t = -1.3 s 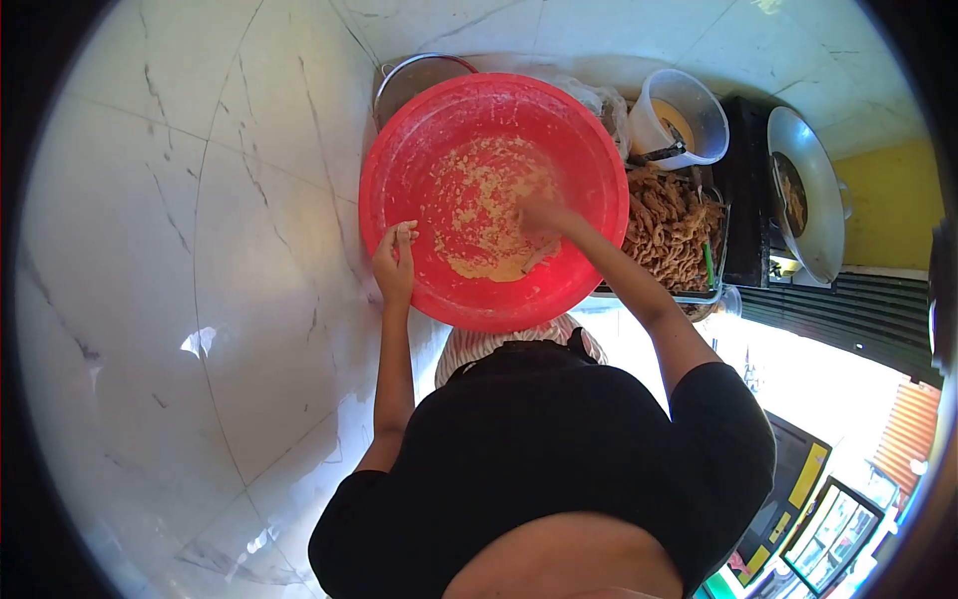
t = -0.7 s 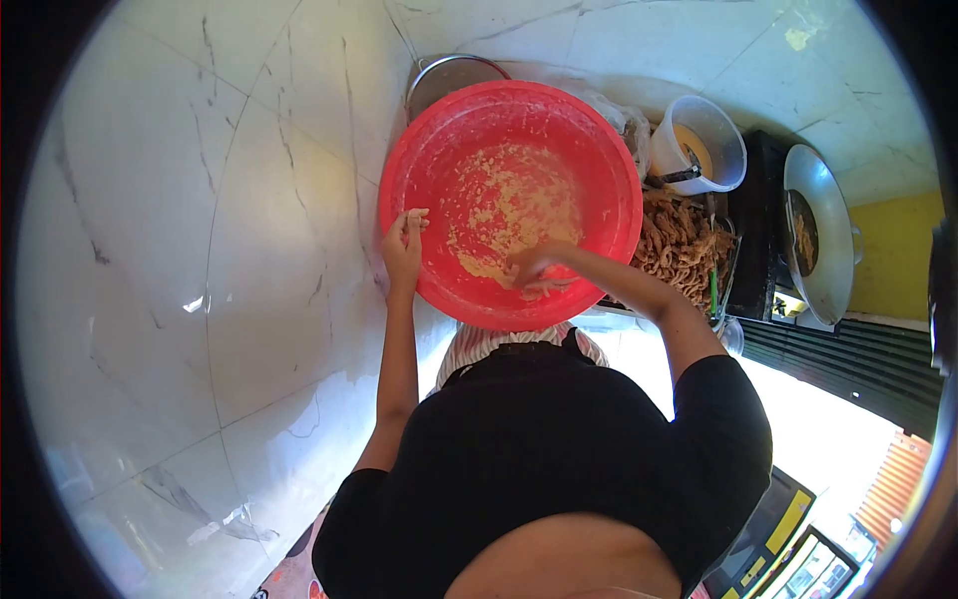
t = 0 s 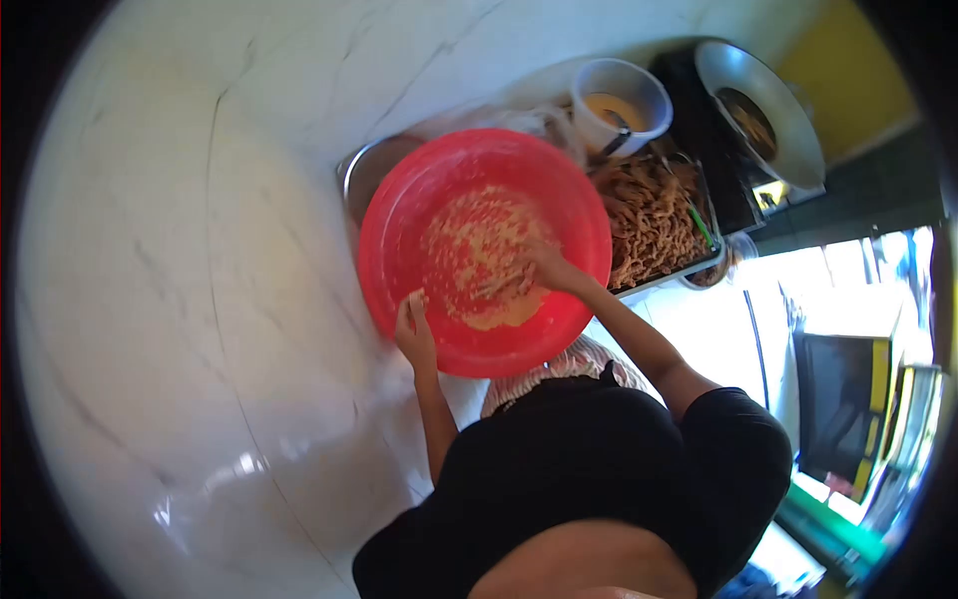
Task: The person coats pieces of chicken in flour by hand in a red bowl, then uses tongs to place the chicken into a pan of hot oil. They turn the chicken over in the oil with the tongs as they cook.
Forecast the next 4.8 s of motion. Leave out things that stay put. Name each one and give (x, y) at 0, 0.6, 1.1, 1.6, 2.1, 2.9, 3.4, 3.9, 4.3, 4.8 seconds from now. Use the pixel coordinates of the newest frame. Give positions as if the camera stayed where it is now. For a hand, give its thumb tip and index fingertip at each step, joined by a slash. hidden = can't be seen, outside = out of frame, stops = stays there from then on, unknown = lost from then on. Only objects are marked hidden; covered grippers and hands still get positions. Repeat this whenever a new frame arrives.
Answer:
metal tongs with green grip: (695, 214) (695, 214) (690, 191) (693, 179) (722, 220) (833, 319) (868, 235) (809, 145) (791, 128) (774, 123)
larger battered chicken piece: hidden (745, 123) (745, 123) (745, 123) (745, 123) (745, 123) (745, 123) (745, 123) (793, 125) (886, 172)
smaller battered chicken piece: hidden (762, 133) (762, 133) (762, 133) (762, 133) (762, 133) (762, 133) (758, 128) (755, 122) (751, 116)
left hand: (413, 298)/(421, 292) (567, 226)/(560, 217) (647, 204)/(630, 183) (643, 204)/(633, 188) (643, 204)/(635, 190) (756, 304)/(751, 296) (632, 375)/(622, 374) (754, 222)/(739, 212) (758, 224)/(742, 216) (763, 231)/(747, 223)
right hand: (527, 262)/(518, 257) (687, 225)/(685, 211) (698, 225)/(704, 215) (704, 215)/(715, 218) (729, 270)/(746, 247) (830, 345)/(828, 329) (866, 267)/(864, 254) (822, 164)/(818, 144) (809, 146)/(806, 135) (790, 139)/(785, 127)

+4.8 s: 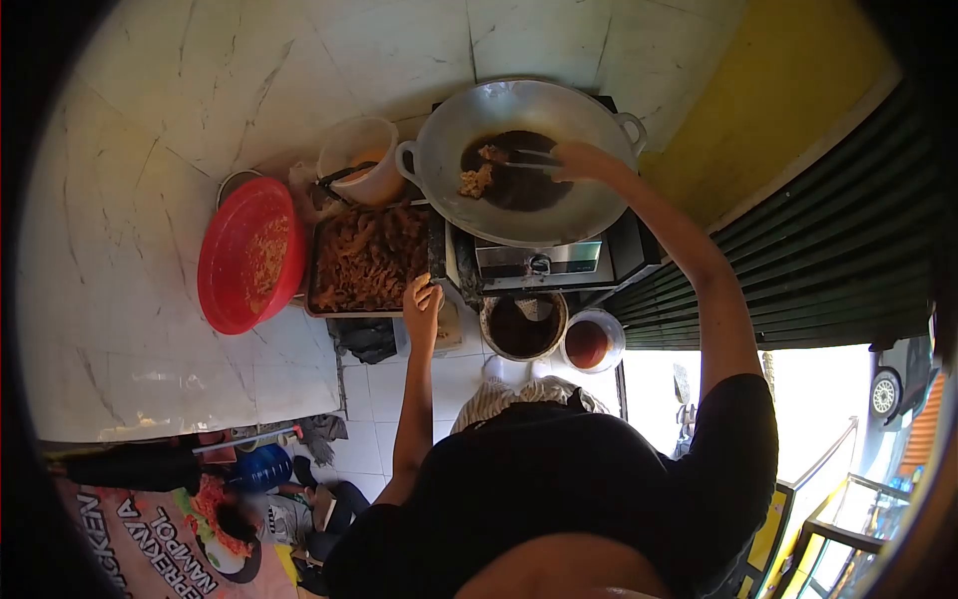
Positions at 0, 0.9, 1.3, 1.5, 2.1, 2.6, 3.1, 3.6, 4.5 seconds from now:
metal tongs with green grip: (531, 160) (555, 161) (541, 170) (546, 183) (552, 166) (572, 182) (584, 181) (549, 186) (608, 181)
smaller battered chicken piece: (491, 154) (518, 163) (499, 172) (506, 184) (522, 164) (538, 181) (538, 181) (518, 187) (544, 182)
left hand: (438, 287)/(425, 276) (443, 273)/(427, 260) (444, 273)/(422, 262) (443, 273)/(423, 262) (442, 273)/(424, 263) (443, 273)/(425, 263) (442, 273)/(425, 263) (442, 273)/(425, 264) (536, 267)/(538, 276)
right hand: (557, 179)/(561, 165) (606, 191)/(580, 160) (577, 184)/(567, 163) (580, 196)/(574, 178) (580, 185)/(579, 168) (607, 201)/(607, 182) (614, 199)/(614, 177) (584, 202)/(579, 182) (643, 209)/(635, 176)

